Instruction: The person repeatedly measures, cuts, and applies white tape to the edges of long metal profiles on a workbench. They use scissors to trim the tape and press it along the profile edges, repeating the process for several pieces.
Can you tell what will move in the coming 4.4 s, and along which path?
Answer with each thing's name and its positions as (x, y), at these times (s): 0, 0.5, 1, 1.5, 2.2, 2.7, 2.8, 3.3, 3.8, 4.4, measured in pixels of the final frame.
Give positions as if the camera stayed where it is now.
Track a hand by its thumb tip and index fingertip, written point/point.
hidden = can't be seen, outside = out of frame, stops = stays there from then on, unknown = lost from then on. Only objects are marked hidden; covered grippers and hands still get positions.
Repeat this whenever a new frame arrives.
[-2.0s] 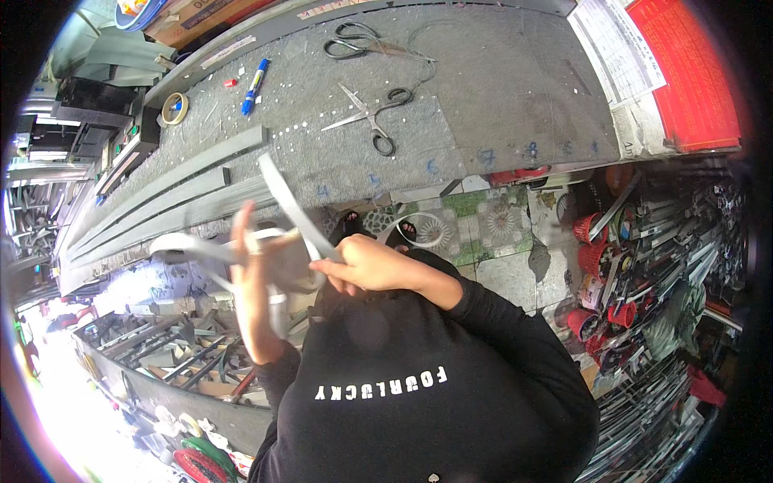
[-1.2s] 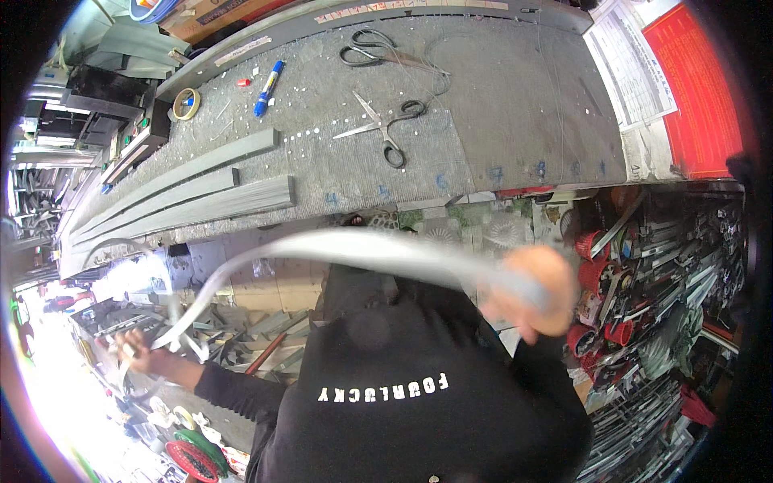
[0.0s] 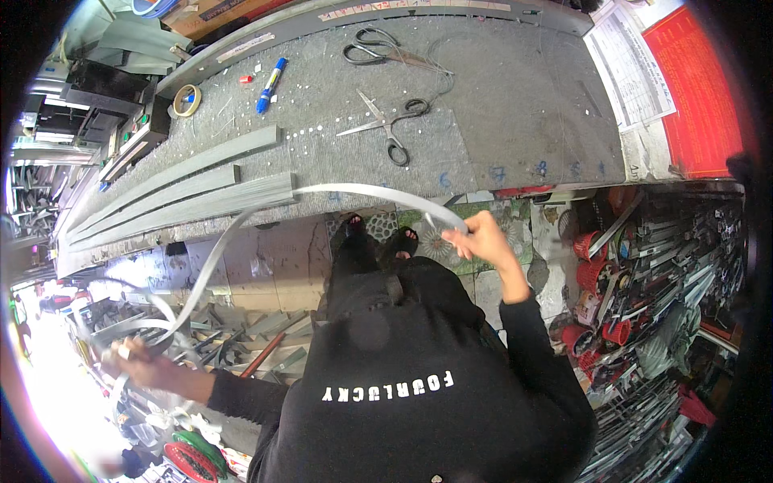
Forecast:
flexible white-gray tape strip: (290, 196) (329, 192) (218, 259) (192, 300) (265, 341) (357, 292) (350, 279) (368, 266) (362, 202) (330, 211)
left hand: (116, 349)/(110, 344) (315, 287)/(265, 211) (128, 298)/(128, 265) (110, 366)/(112, 351) (216, 367)/(207, 344) (335, 307)/(314, 291) (268, 289)/(271, 300) (304, 249)/(291, 271) (275, 207)/(268, 176) (295, 213)/(289, 190)
right hand: (444, 239)/(458, 251) (316, 298)/(323, 286) (422, 231)/(432, 241) (440, 226)/(452, 214) (423, 330)/(402, 323) (397, 305)/(405, 309) (440, 276)/(450, 281) (426, 245)/(416, 243) (424, 188)/(424, 213) (341, 211)/(349, 216)

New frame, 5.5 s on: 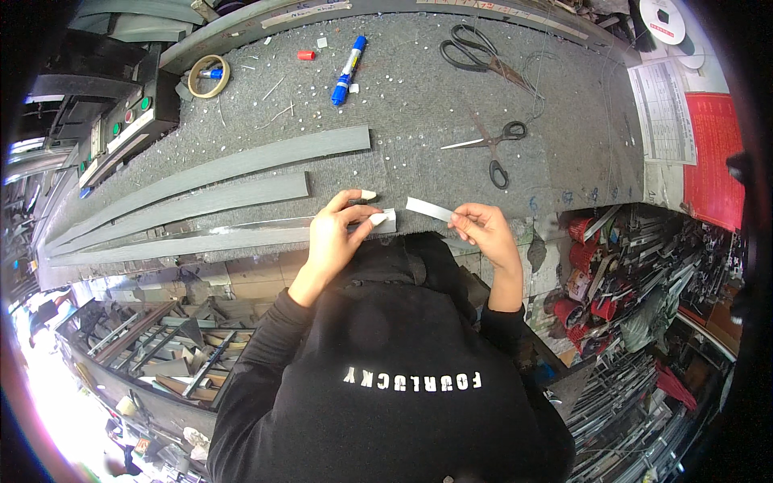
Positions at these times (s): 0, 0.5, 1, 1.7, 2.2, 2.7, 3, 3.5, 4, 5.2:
flexible white-gray tape strip: (432, 210) (424, 214) (420, 225) (432, 215) (420, 225) (420, 223) (420, 223) (421, 226) (419, 229) (408, 233)
left hand: (376, 221)/(375, 209) (373, 215)/(369, 210) (375, 218)/(371, 214) (374, 220)/(371, 215) (376, 227)/(373, 221) stops
right hand: (452, 217)/(450, 224) (444, 218)/(440, 228) (437, 226)/(436, 240) (451, 213)/(448, 227) (437, 219)/(437, 228) (436, 216)/(438, 226) (435, 217)/(440, 229) (436, 220)/(439, 228) (436, 224)/(439, 233) (415, 235)/(415, 233)

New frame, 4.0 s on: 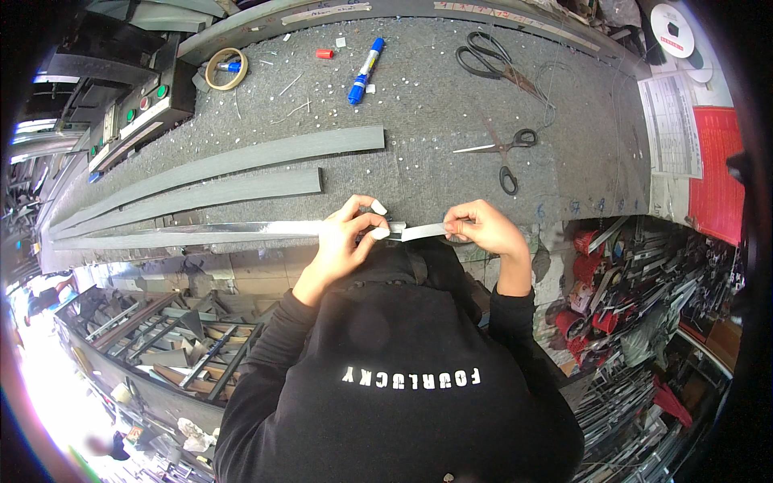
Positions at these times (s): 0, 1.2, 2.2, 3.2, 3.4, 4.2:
flexible white-gray tape strip: (428, 231) (417, 234) (409, 231) (428, 211) stops
long gray metal profile: (223, 232) (225, 235) (223, 234) (191, 229) (187, 229) (192, 233)
left hand: (384, 230)/(383, 226) (385, 229)/(385, 225) (389, 226)/(385, 220) (413, 197)/(399, 199) (412, 198)/(398, 200) (403, 200)/(391, 206)
right hand: (444, 226)/(448, 235) (424, 236)/(424, 235) (414, 234)/(413, 236) (431, 209)/(448, 221) (430, 205)/(448, 218) (437, 208)/(452, 222)

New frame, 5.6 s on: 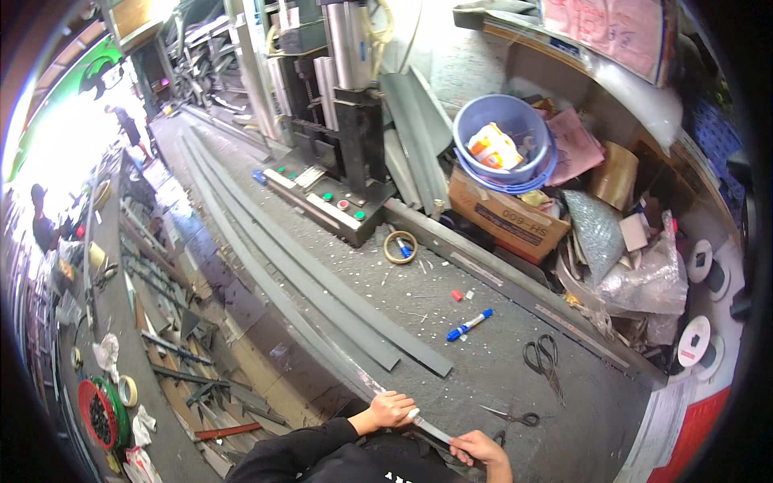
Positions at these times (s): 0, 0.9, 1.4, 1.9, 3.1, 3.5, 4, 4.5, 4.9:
flexible white-gray tape strip: (438, 433) (418, 425) (411, 419) (416, 421) (429, 427) (433, 425) (424, 420) stops
long gray metal profile: (287, 308) (290, 308) (302, 323) (307, 325) (297, 323) stops
right hand: (435, 430)/(436, 447) (420, 424)/(421, 441) (420, 424)/(422, 442) (422, 427)/(424, 445) (430, 422)/(433, 439) stops

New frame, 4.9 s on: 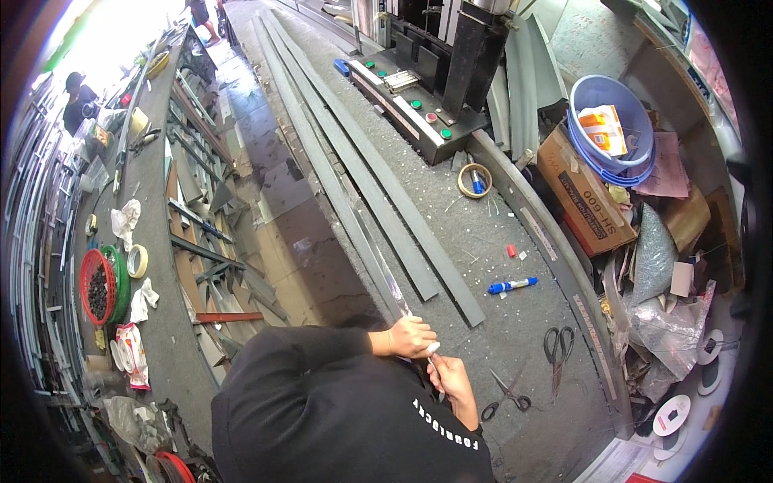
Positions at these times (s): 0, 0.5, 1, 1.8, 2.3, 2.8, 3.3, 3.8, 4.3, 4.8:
flexible white-gray tape strip: (434, 365) (437, 371) (452, 389) (499, 405) (439, 379) (437, 372) (433, 365) (435, 364) (440, 365) (440, 359)
long gray metal profile: (345, 217) (346, 220) (375, 190) (356, 217) (356, 224) (357, 227) (355, 222) (355, 225) (354, 224) (345, 205)
left hand: (434, 348)/(425, 345) (434, 348)/(425, 345) (464, 323)/(454, 331) (428, 341)/(419, 339) (426, 349)/(420, 345) (428, 349)/(421, 345) (431, 346)/(425, 344) (433, 347)/(427, 342) (438, 346)/(427, 342) (439, 344)/(430, 339)
right hand: (440, 364)/(433, 381) (439, 365)/(433, 383) (447, 429)/(440, 427) (520, 415)/(510, 418) (444, 385)/(441, 401) (443, 375)/(437, 391) (434, 364)/(430, 382) (438, 365)/(434, 382) (437, 360)/(435, 378) (442, 355)/(436, 371)

